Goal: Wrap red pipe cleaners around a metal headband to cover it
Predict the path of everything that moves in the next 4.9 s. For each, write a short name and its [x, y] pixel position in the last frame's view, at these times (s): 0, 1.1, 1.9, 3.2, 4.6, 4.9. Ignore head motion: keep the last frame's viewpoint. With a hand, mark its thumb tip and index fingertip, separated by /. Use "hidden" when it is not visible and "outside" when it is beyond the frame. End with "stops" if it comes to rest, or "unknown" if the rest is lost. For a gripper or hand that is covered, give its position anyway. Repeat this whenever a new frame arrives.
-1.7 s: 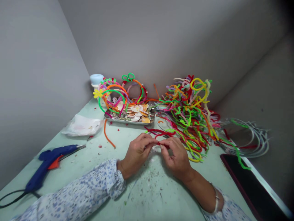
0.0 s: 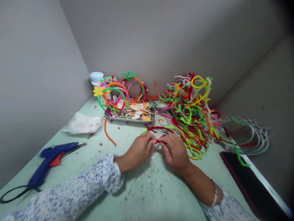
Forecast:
left hand: [154, 140]/[156, 145] [154, 142]/[158, 142] [158, 142]/[159, 141] [157, 140]/[154, 144] [157, 142]/[158, 141] [157, 142]/[160, 140]

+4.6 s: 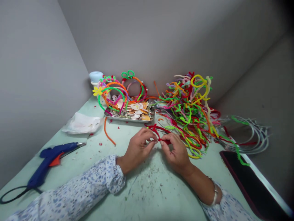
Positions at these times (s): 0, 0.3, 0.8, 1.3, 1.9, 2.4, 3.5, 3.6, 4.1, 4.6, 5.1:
left hand: [156, 141]/[158, 140] [157, 142]/[160, 140] [157, 142]/[160, 139] [157, 141]/[158, 141] [157, 141]/[157, 141] [157, 141]/[158, 143] [156, 141]/[157, 147] [156, 142]/[157, 147] [155, 142]/[161, 142] stops

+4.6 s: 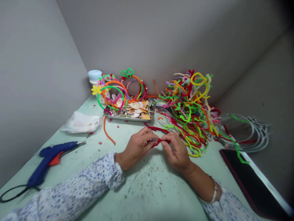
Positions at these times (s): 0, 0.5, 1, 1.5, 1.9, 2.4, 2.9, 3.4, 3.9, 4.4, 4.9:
left hand: [157, 141]/[160, 140] [159, 142]/[160, 141] [159, 143]/[159, 144] [159, 141]/[158, 144] [157, 141]/[153, 146] [156, 138]/[155, 135] [156, 140]/[160, 138] [156, 140]/[161, 137] [156, 139]/[159, 137] [156, 139]/[158, 139] [156, 139]/[157, 142]

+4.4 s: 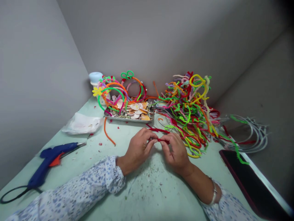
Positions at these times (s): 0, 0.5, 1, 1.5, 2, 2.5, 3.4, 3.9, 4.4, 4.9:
metal headband wrapped in red pipe cleaner: [163, 141] [163, 141] [162, 140] [162, 141] [163, 141] [163, 140] [163, 140] [163, 141] [163, 141] [168, 128]
left hand: [156, 140]/[158, 140] [156, 140]/[157, 143] [155, 139]/[157, 143] [155, 140]/[157, 145] [154, 142]/[158, 143] [155, 142]/[157, 142] [157, 142]/[156, 143] [158, 141]/[156, 144] [157, 140]/[156, 144] [156, 128]/[153, 135]
right hand: [163, 142]/[161, 141] [163, 143]/[161, 142] [163, 142]/[161, 141] [163, 143]/[160, 142] [164, 143]/[160, 142] [164, 142]/[161, 141] [163, 143]/[161, 141] [162, 143]/[160, 142] [162, 144]/[160, 142] [168, 142]/[167, 136]

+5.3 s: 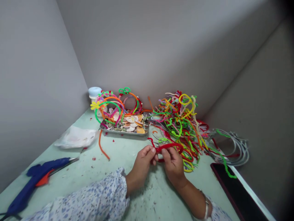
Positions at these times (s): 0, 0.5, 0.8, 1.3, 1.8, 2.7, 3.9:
metal headband wrapped in red pipe cleaner: [168, 146] [166, 135] [166, 135] [169, 135] [171, 136] [173, 138] [188, 160]
left hand: [156, 148]/[157, 156] [150, 142]/[148, 144] [149, 142]/[148, 143] [148, 140]/[147, 137] [148, 141]/[150, 138] [151, 142]/[150, 137] [159, 151]/[160, 149]
right hand: [163, 150]/[161, 150] [167, 147]/[167, 143] [170, 142]/[174, 138] [173, 141]/[172, 137] [176, 141]/[175, 137] [180, 139]/[175, 136] [162, 146]/[158, 147]

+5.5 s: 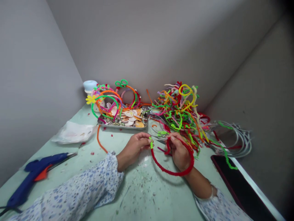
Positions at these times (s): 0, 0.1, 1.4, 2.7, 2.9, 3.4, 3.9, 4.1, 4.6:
left hand: [154, 141]/[151, 137] [153, 142]/[152, 138] [156, 143]/[157, 141] [154, 145]/[156, 148] [154, 145]/[156, 149] [157, 147]/[155, 151] [156, 149]/[157, 150] [155, 147]/[155, 149] [158, 147]/[154, 146]

